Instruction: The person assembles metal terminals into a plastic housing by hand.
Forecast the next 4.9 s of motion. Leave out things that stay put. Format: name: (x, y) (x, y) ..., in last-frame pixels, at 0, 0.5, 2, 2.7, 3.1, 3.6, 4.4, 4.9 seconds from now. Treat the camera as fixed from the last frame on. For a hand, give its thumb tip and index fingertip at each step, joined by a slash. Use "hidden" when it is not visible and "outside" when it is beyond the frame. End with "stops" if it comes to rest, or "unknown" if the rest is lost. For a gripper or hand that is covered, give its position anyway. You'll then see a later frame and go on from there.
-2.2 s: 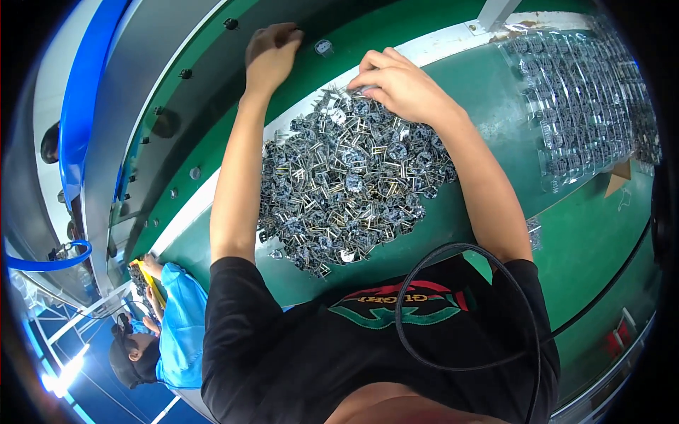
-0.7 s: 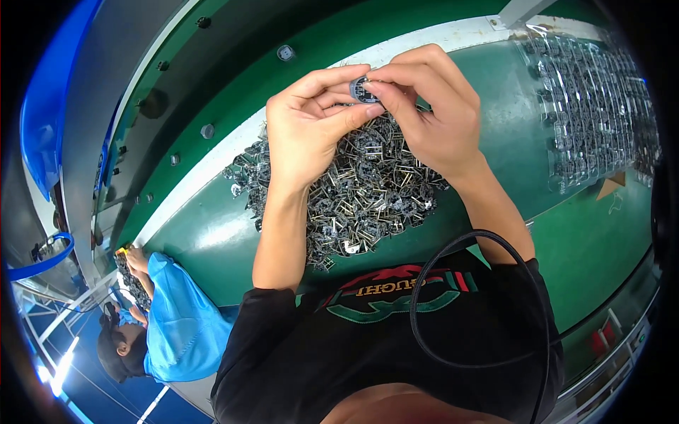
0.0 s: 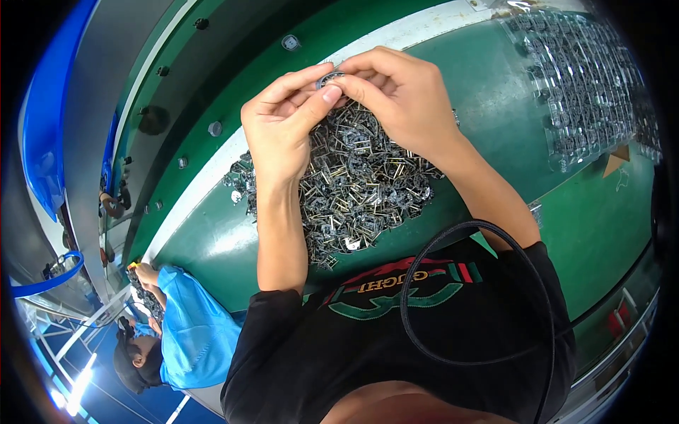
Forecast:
round gray plastic housing: (330, 81) (292, 50) hidden hidden hidden hidden hidden hidden
round gray plastic housing: (290, 42) (290, 42) (333, 86) (345, 78) (321, 24) (291, 11) hidden hidden
round gray plastic housing: (214, 128) (214, 128) (214, 128) (214, 128) (214, 128) (214, 128) (306, 74) (301, 83)
pronged metal terminal: (332, 78) (294, 50) hidden hidden hidden hidden hidden hidden
pronged metal terminal: hidden hidden (344, 82) (348, 75) (324, 24) hidden hidden hidden
pronged metal terminal: hidden hidden hidden hidden hidden (379, 74) (361, 67) (372, 74)
left hand: (333, 93)/(324, 66) (287, 49)/(285, 37) (352, 98)/(333, 62) (335, 75)/(336, 56) (312, 24)/(314, 12) (288, 16)/(276, 15) (320, 86)/(302, 61) (307, 81)/(311, 59)
right hand: (343, 81)/(347, 71) (407, 36)/(392, 28) (353, 80)/(354, 69) (349, 76)/(343, 65) (408, 37)/(388, 29) (386, 72)/(384, 68) (380, 66)/(381, 68) (375, 56)/(372, 61)

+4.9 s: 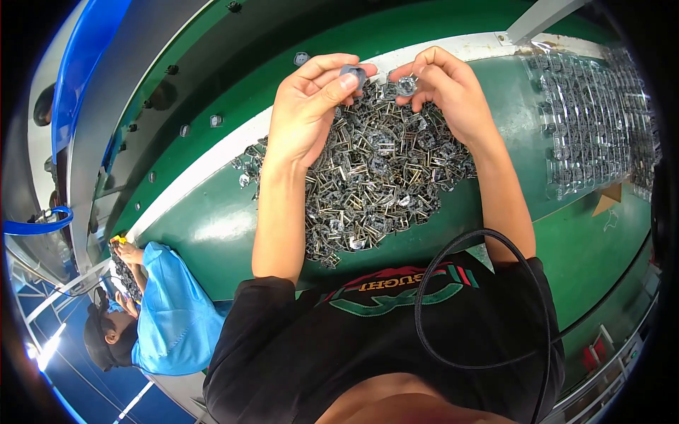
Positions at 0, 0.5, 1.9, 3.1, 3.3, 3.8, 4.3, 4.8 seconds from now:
round gray plastic housing: (352, 76) (364, 73) (391, 86) (369, 75) (342, 23) hidden hidden hidden
round gray plastic housing: (301, 59) (301, 59) (301, 59) (301, 59) (301, 59) (301, 59) (429, 12) (369, 79)
pronged metal terminal: (406, 85) (395, 74) (393, 86) (369, 76) (342, 23) hidden hidden hidden
pronged metal terminal: hidden hidden hidden hidden hidden hidden (406, 77) (391, 85)
left hand: (352, 77)/(357, 59) (342, 69)/(360, 54) (385, 104)/(380, 68) (358, 74)/(355, 55) (336, 20)/(338, 10) outside (414, 25)/(416, 8) (359, 87)/(361, 58)
right hand: (413, 69)/(408, 73) (402, 80)/(398, 66) (399, 88)/(404, 77) (397, 77)/(390, 63) (449, 52)/(438, 41) (397, 84)/(395, 79) (416, 81)/(406, 73) (395, 86)/(393, 70)

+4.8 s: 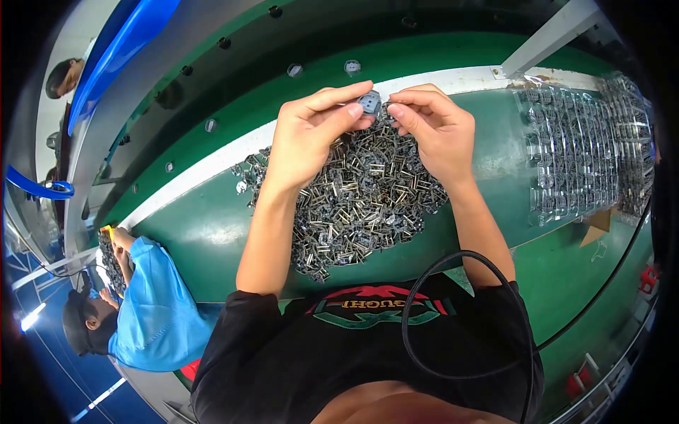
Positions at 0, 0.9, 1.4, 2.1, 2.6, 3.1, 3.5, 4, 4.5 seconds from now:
round gray plastic housing: (369, 103) (383, 116) (355, 109) (312, 41) hidden hidden hidden hidden hidden
round gray plastic housing: (352, 67) (352, 67) (352, 67) (352, 67) (436, 51) (394, 84) (394, 98) (396, 102) (399, 103)
pronged metal terminal: (388, 110) (390, 110) (366, 106) hidden hidden hidden hidden hidden hidden
pronged metal terminal: hidden hidden hidden hidden (426, 86) (415, 91) (410, 96) (400, 102) (401, 103)
left hand: (359, 109)/(365, 84) (385, 129)/(382, 96) (357, 105)/(357, 87) (313, 35)/(312, 34) (428, 61)/(433, 51) (373, 93)/(379, 68) (390, 114)/(384, 84) (398, 122)/(393, 92) (399, 121)/(391, 92)
right hand: (392, 111)/(392, 97) (392, 112)/(401, 105) (385, 113)/(383, 103) (391, 107)/(389, 105) (432, 88)/(427, 77) (421, 94)/(415, 78) (410, 102)/(412, 86) (403, 104)/(408, 95) (407, 103)/(413, 96)

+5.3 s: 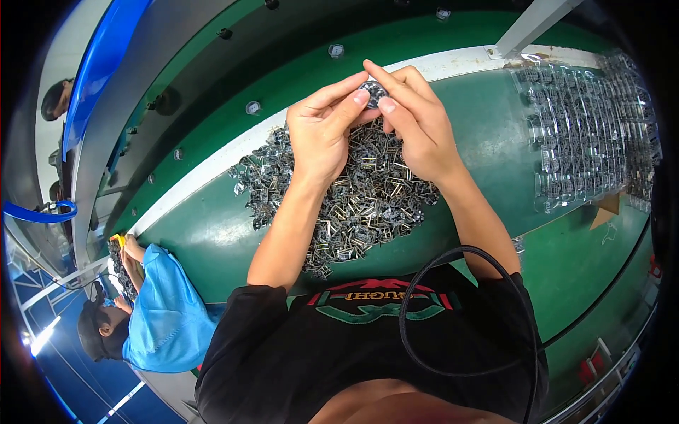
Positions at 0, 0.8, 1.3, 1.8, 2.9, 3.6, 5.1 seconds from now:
round gray plastic housing: (372, 94) (325, 14) hidden hidden hidden hidden hidden
round gray plastic housing: (442, 14) (442, 14) (442, 14) (451, 20) (397, 94) (336, 17) hidden
round gray plastic housing: (336, 51) (336, 51) (336, 51) (336, 51) (336, 51) (336, 51) (385, 84)
pronged metal terminal: hidden hidden hidden (434, 67) (405, 85) (343, 15) hidden
left hand: (362, 96)/(362, 75) (314, 13)/(317, 11) outside (465, 25)/(466, 8) (400, 102)/(409, 70) (338, 14)/(339, 8) (396, 94)/(395, 65)
right hand: (381, 98)/(371, 69) (397, 96)/(391, 87) (407, 89)/(413, 91) (439, 67)/(436, 60) (408, 83)/(407, 72) (432, 87)/(416, 77) (418, 73)/(418, 59)

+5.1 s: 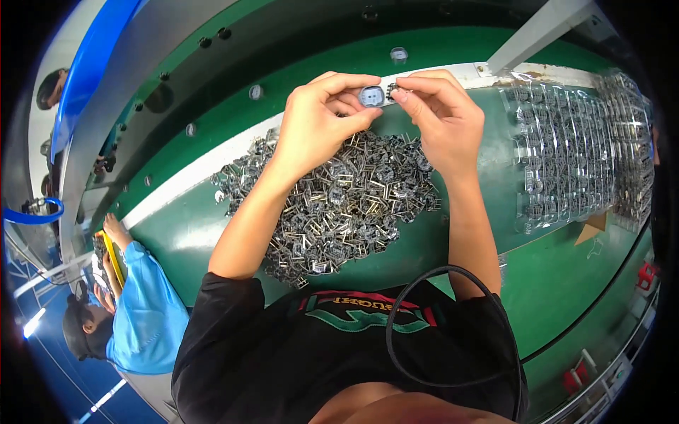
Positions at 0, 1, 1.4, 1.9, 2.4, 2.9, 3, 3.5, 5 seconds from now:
round gray plastic housing: (371, 96) (371, 71) (356, 40) hidden hidden hidden hidden hidden hidden
round gray plastic housing: (399, 54) (399, 54) (399, 54) (458, 41) (390, 90) (371, 111) (372, 113) (361, 85) hidden
round gray plastic housing: (256, 92) (256, 92) (256, 92) (256, 92) (256, 92) (256, 92) (256, 92) (256, 92) (391, 97)
pronged metal terminal: (392, 92) (372, 70) (355, 41) hidden hidden hidden hidden hidden hidden
pronged metal terminal: hidden hidden (394, 138) (393, 120) (408, 91) (385, 104) (385, 105) (369, 78) hidden
left hand: (376, 112)/(377, 82) (364, 70)/(369, 58) (350, 36)/(350, 33) (447, 54)/(444, 37) (394, 104)/(392, 77) (387, 119)/(388, 93) (386, 119)/(388, 94) (362, 79)/(366, 64) (393, 111)/(395, 83)
right hand: (399, 91)/(400, 77) (407, 98)/(399, 88) (399, 142)/(399, 135) (400, 124)/(396, 120) (415, 88)/(416, 77) (392, 101)/(390, 92) (390, 102)/(389, 94) (398, 100)/(390, 91) (401, 94)/(405, 86)

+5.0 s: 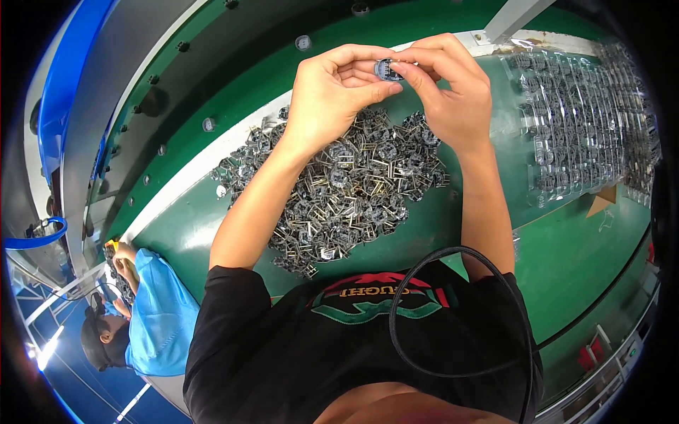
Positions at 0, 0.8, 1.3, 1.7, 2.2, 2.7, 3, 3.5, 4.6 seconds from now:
round gray plastic housing: (386, 70) (380, 81) (295, 32) hidden hidden hidden hidden hidden hidden
round gray plastic housing: (303, 43) (303, 43) (303, 43) (303, 43) (341, 42) (375, 43) (390, 43) (312, 112) (258, 193)
pronged metal terminal: (390, 69) (380, 75) (297, 31) hidden hidden hidden hidden hidden hidden
pronged metal terminal: hidden hidden (377, 115) (381, 97) (413, 53) (427, 47) (404, 51) (374, 77) (325, 129)
left hand: (391, 85)/(390, 56) (372, 76)/(379, 55) (296, 27)/(292, 23) (345, 18)/(347, 0) (378, 46)/(379, 30) (364, 52)/(366, 39) (382, 59)/(382, 45) (356, 106)/(345, 67) (336, 140)/(328, 112)
right hand: (397, 67)/(400, 57) (392, 80)/(382, 77) (387, 116)/(380, 106) (391, 96)/(385, 88) (420, 51)/(413, 43) (430, 41)/(427, 36) (411, 47)/(406, 39) (376, 74)/(375, 64) (333, 127)/(328, 121)

